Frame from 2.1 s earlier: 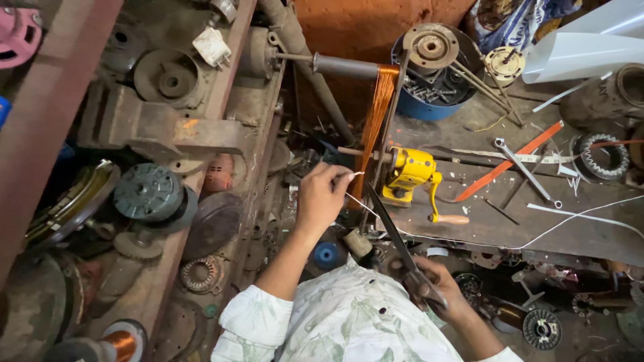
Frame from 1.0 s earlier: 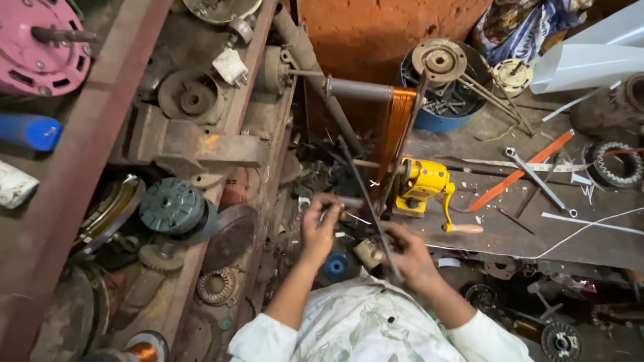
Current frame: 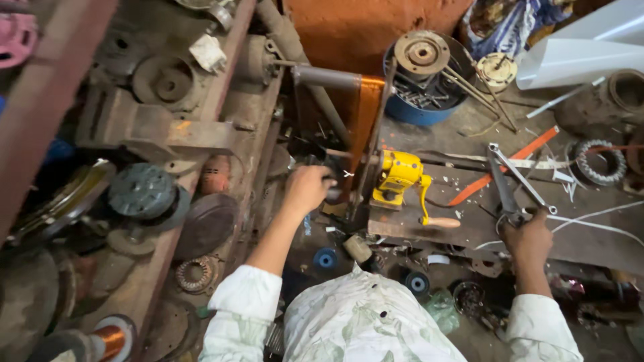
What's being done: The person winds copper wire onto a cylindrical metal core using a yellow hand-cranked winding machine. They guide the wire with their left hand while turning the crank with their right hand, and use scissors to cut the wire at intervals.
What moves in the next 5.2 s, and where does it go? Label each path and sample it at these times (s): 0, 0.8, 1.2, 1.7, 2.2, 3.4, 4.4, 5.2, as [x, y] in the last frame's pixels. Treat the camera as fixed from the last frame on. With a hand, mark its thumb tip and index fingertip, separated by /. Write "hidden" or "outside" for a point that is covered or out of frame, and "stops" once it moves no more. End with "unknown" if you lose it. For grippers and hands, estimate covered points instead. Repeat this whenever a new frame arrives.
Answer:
large black scissors: [507, 200] [494, 197] stops
yellow winding machine crank with wooden handle: [426, 215] [426, 215] [426, 215] [426, 215] [426, 215] [426, 199] [425, 197] [456, 162]
metal winding frame with copper wire coils: [362, 141] [361, 152] [361, 153] [362, 149] [366, 140] [361, 174] [365, 157] [360, 161]
left hand: [333, 182]/[332, 176] [330, 160]/[328, 145] [350, 161]/[347, 142] [319, 164]/[315, 155] [341, 184]/[335, 165] [344, 204]/[347, 198] [317, 255]/[322, 257] [320, 249]/[324, 251]
right hand: [504, 223]/[528, 212] [421, 66]/[381, 76] [387, 74]/[345, 96] [423, 85]/[413, 82] [336, 197]/[366, 183] [411, 215]/[428, 189] [432, 211]/[428, 176] [487, 128]/[481, 141]

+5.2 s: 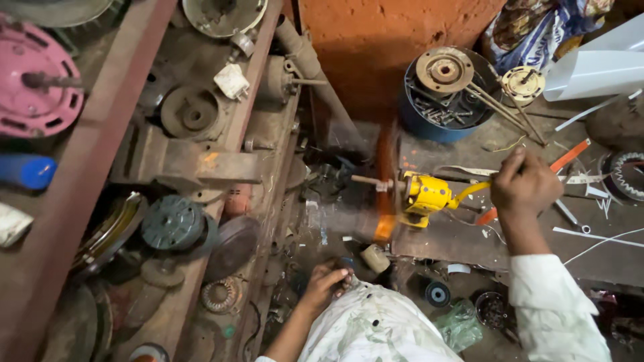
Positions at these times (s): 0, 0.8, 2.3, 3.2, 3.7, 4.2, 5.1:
yellow winding machine crank with wooden handle: [485, 185] [453, 208] [483, 229] [480, 236] [461, 187] [492, 198] [490, 184]
metal winding frame with copper wire coils: [383, 184] [386, 172] [383, 173] [386, 177] [383, 163] [386, 170] [391, 171]
left hand: [344, 271]/[348, 272] [338, 290]/[342, 292] [343, 285]/[348, 291] [347, 284]/[353, 290] [343, 284]/[348, 291] [346, 279]/[351, 286] [346, 278]/[352, 285]
right hand: [518, 152]/[511, 164] [455, 207]/[459, 213] [497, 203]/[494, 216] [496, 212]/[498, 221] [459, 166]/[467, 172] [529, 164]/[525, 181] [528, 147]/[522, 158]

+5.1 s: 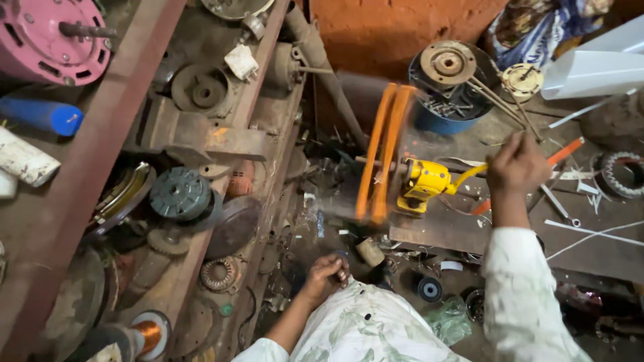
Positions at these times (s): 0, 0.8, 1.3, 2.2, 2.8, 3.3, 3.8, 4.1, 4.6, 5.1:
yellow winding machine crank with wooden handle: [478, 170] [477, 170] [451, 211] [460, 208] [449, 188] [472, 159] [455, 208] [472, 166] [456, 208] [453, 179]
right hand: [514, 137]/[509, 148] [515, 137]/[512, 145] [457, 209]/[459, 210] [473, 204]/[473, 216] [444, 193]/[448, 191] [501, 128]/[501, 137] [467, 207]/[469, 214] [503, 132]/[500, 144] [467, 208]/[470, 212] [455, 154]/[461, 160]

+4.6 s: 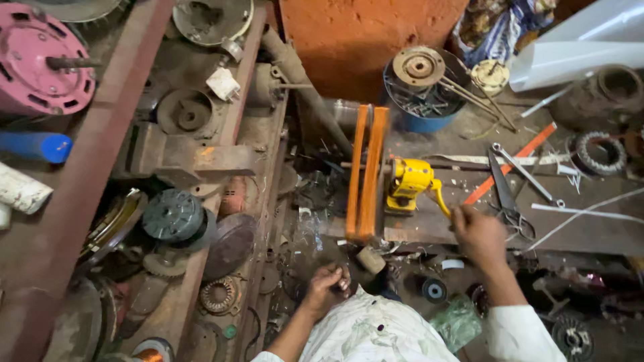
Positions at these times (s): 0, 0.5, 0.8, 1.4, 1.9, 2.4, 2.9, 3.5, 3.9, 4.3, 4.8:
yellow winding machine crank with wooden handle: [446, 209] [441, 182] [447, 211] [440, 187] [460, 164] [448, 211] [442, 181] [453, 163] [441, 205] [461, 182] [443, 174]
right hand: [456, 209]/[459, 213] [440, 158]/[447, 163] [459, 205]/[461, 213] [437, 184]/[441, 186] [483, 129]/[482, 141] [459, 206]/[460, 213] [442, 156]/[450, 165] [473, 130]/[472, 140] [443, 204]/[450, 207] [462, 173]/[477, 182] [442, 145]/[449, 157]

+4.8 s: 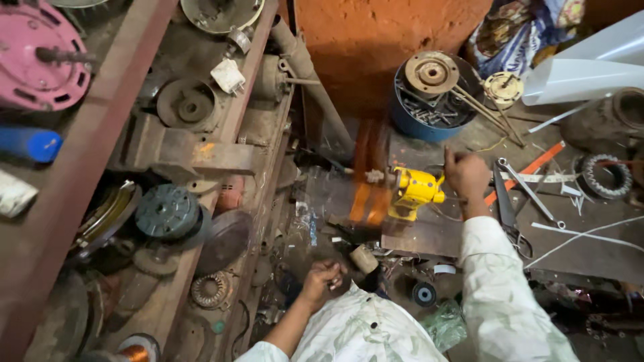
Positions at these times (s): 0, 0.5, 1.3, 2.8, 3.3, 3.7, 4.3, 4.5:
long white string: [569, 241] [569, 241] [569, 241] [565, 239] [567, 233] [580, 235] [580, 231] [627, 255]
yellow winding machine crank with wooden handle: [444, 181] [442, 206] [437, 211] stops
metal winding frame with copper wire coils: [371, 176] [377, 170] [365, 171] [377, 155] stops
left hand: [338, 265]/[342, 272] [339, 248]/[345, 253] [332, 244]/[332, 240] [339, 193]/[324, 178] [350, 199]/[348, 190] [347, 197]/[339, 186] [333, 202]/[322, 189] [332, 200]/[323, 187]
right hand: [446, 152]/[451, 165] [448, 189]/[449, 193] [379, 233]/[377, 222] [643, 312]/[635, 298] [559, 279]/[564, 274] [549, 254]/[559, 259] [535, 258]/[542, 267] [584, 283]/[572, 280]

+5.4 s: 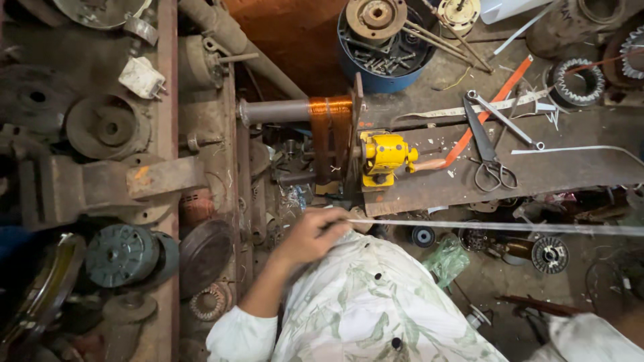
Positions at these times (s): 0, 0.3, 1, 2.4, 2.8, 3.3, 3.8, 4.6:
long white string: [503, 226] [479, 176] [462, 189] [458, 196] [464, 196] [455, 168] [460, 168] [467, 171]
left hand: [349, 226]/[356, 219] [340, 214]/[340, 208] [342, 221]/[341, 215] [309, 166]/[315, 157] [301, 167]/[302, 164] [317, 184]/[320, 175] [333, 182]/[333, 173] [311, 192]/[312, 187]
right hand: outside/[622, 197] [438, 210]/[455, 211] [361, 240]/[356, 196] [322, 173]/[324, 161] [324, 180]/[327, 164] [335, 191]/[329, 182] [337, 185]/[336, 184] [341, 198]/[342, 190]

